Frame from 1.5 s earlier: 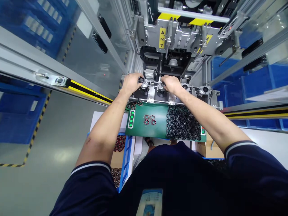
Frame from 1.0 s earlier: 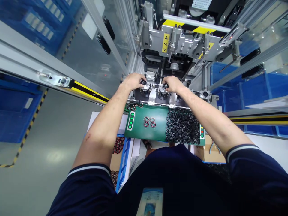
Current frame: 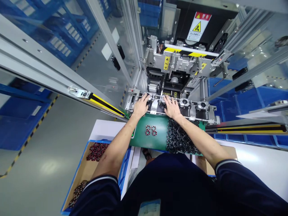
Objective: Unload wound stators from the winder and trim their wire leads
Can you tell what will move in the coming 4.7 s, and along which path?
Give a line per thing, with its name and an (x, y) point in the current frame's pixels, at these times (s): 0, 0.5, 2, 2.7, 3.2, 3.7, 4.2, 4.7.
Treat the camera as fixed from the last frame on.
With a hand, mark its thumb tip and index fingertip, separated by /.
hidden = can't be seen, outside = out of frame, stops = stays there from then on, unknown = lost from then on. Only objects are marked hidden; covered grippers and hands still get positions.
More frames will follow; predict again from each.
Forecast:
red-wire wound stator: (148, 133) (148, 133) (146, 133) (136, 149) (176, 180) (222, 202) (221, 200) (211, 202)
left hand: (147, 105)/(149, 95) (148, 105)/(149, 95) (151, 134)/(144, 128) (141, 153)/(131, 147) (178, 189)/(172, 176) (215, 213)/(215, 203) (192, 193)/(195, 199) (210, 213)/(206, 212)
right hand: (164, 108)/(164, 97) (165, 109)/(165, 98) (210, 136)/(207, 128) (204, 154)/(202, 146) (214, 168)/(213, 156) outside/(223, 187) outside/(221, 181) outside/(215, 186)

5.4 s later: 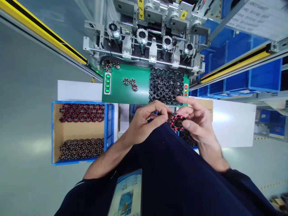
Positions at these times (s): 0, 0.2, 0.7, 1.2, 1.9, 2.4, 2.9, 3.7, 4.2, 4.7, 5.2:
red-wire wound stator: (177, 122) (181, 121) (169, 124) (165, 127) (164, 126) (166, 132) (164, 135) (177, 137) (173, 129) (170, 128) (174, 133)
left hand: (169, 116)/(165, 120) (163, 115)/(157, 110) (175, 130)/(176, 113) (173, 131)/(175, 125) (182, 127)/(176, 116) (182, 133)/(174, 121) (181, 133)/(176, 132) (175, 134)/(185, 135) (172, 130)/(179, 125) (171, 132)/(178, 124) (170, 132)/(180, 128)
right hand: (180, 126)/(179, 99) (182, 124)/(182, 97) (170, 130)/(170, 96) (196, 108)/(197, 109) (177, 128)/(181, 123) (170, 129)/(169, 121) (173, 141)/(175, 139) (191, 137)/(188, 135) (186, 142)/(200, 138) (182, 135)/(195, 140) (178, 139)/(189, 143)

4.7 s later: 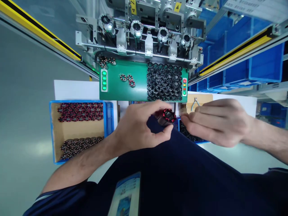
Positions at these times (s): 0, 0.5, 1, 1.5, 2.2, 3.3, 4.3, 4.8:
red-wire wound stator: (167, 116) (171, 123) (175, 125) (135, 114) hidden (112, 94) stops
red-wire wound stator: (132, 83) (132, 83) (132, 83) (132, 83) (131, 83) (182, 116) (173, 119) (169, 125)
left hand: (169, 122)/(175, 113) (168, 122)/(178, 117) (171, 133)/(175, 139) (139, 117)/(137, 107) (131, 90)/(130, 86) (169, 125)/(175, 130) (164, 122)/(159, 115) (163, 118)/(162, 114)
right hand: (180, 123)/(194, 129) (176, 128)/(188, 133) (179, 134)/(179, 136) (180, 125)/(185, 129) (164, 141)/(160, 137) (181, 117)/(178, 95) (173, 127)/(176, 95) (172, 132)/(168, 98)

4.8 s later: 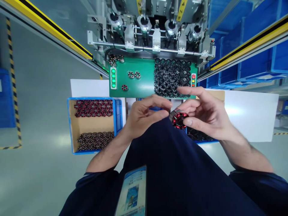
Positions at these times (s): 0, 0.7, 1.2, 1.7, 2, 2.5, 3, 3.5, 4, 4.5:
red-wire wound stator: (179, 119) (177, 114) (170, 120) (168, 111) (167, 111) (162, 114) (162, 121) (171, 117) (180, 121) (175, 123)
left hand: (171, 114)/(171, 109) (179, 139)/(171, 98) (179, 121)/(180, 112) (187, 112)/(172, 103) (179, 112)/(178, 103) (171, 110)/(169, 103) (171, 116)/(173, 112) (173, 122)/(175, 114) (179, 128)/(187, 131) (172, 125)/(179, 133)
right hand: (181, 127)/(177, 92) (178, 122)/(176, 86) (178, 116)/(182, 111) (173, 122)/(178, 116) (178, 118)/(180, 115) (168, 112)/(170, 105) (169, 122)/(172, 120) (177, 124)/(180, 120) (184, 137)/(185, 135) (188, 132)/(188, 133)

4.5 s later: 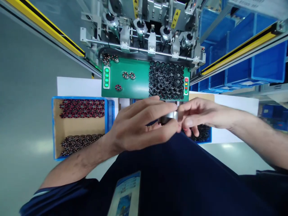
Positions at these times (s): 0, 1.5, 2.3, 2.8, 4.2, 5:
red-wire wound stator: (169, 118) (146, 112) (139, 89) stops
copper-wire wound stator: (132, 76) (132, 76) (132, 75) (141, 84) (174, 100) (177, 109)
left hand: (166, 120)/(173, 127) (148, 114)/(146, 105) (133, 81)/(130, 76) (145, 87)/(142, 77) (158, 103)/(157, 107) (163, 113)/(153, 101)
right hand: (182, 124)/(182, 128) (169, 112)/(176, 118) (173, 126)/(171, 126) (175, 112)/(174, 111) (175, 102)/(168, 82) (178, 110)/(174, 89)

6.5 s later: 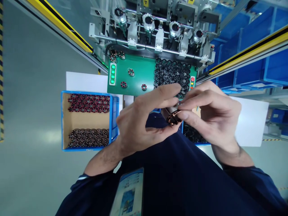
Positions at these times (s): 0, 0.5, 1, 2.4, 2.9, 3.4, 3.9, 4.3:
copper-wire wound stator: (172, 115) (166, 114) (165, 108) (176, 113) (181, 115) (179, 113) (171, 110) (164, 110)
left hand: (182, 118)/(182, 107) (178, 109)/(179, 104) (175, 106)/(175, 97) (177, 120)/(185, 107) (177, 111)/(187, 109) (171, 114)/(184, 120) (164, 111)/(176, 119) (162, 110)/(170, 107)
right hand: (174, 119)/(180, 109) (183, 120)/(182, 104) (178, 111)/(177, 102) (194, 127)/(198, 116) (185, 117)/(193, 125) (179, 125)/(187, 125) (180, 117)/(183, 123) (187, 119)/(195, 114)

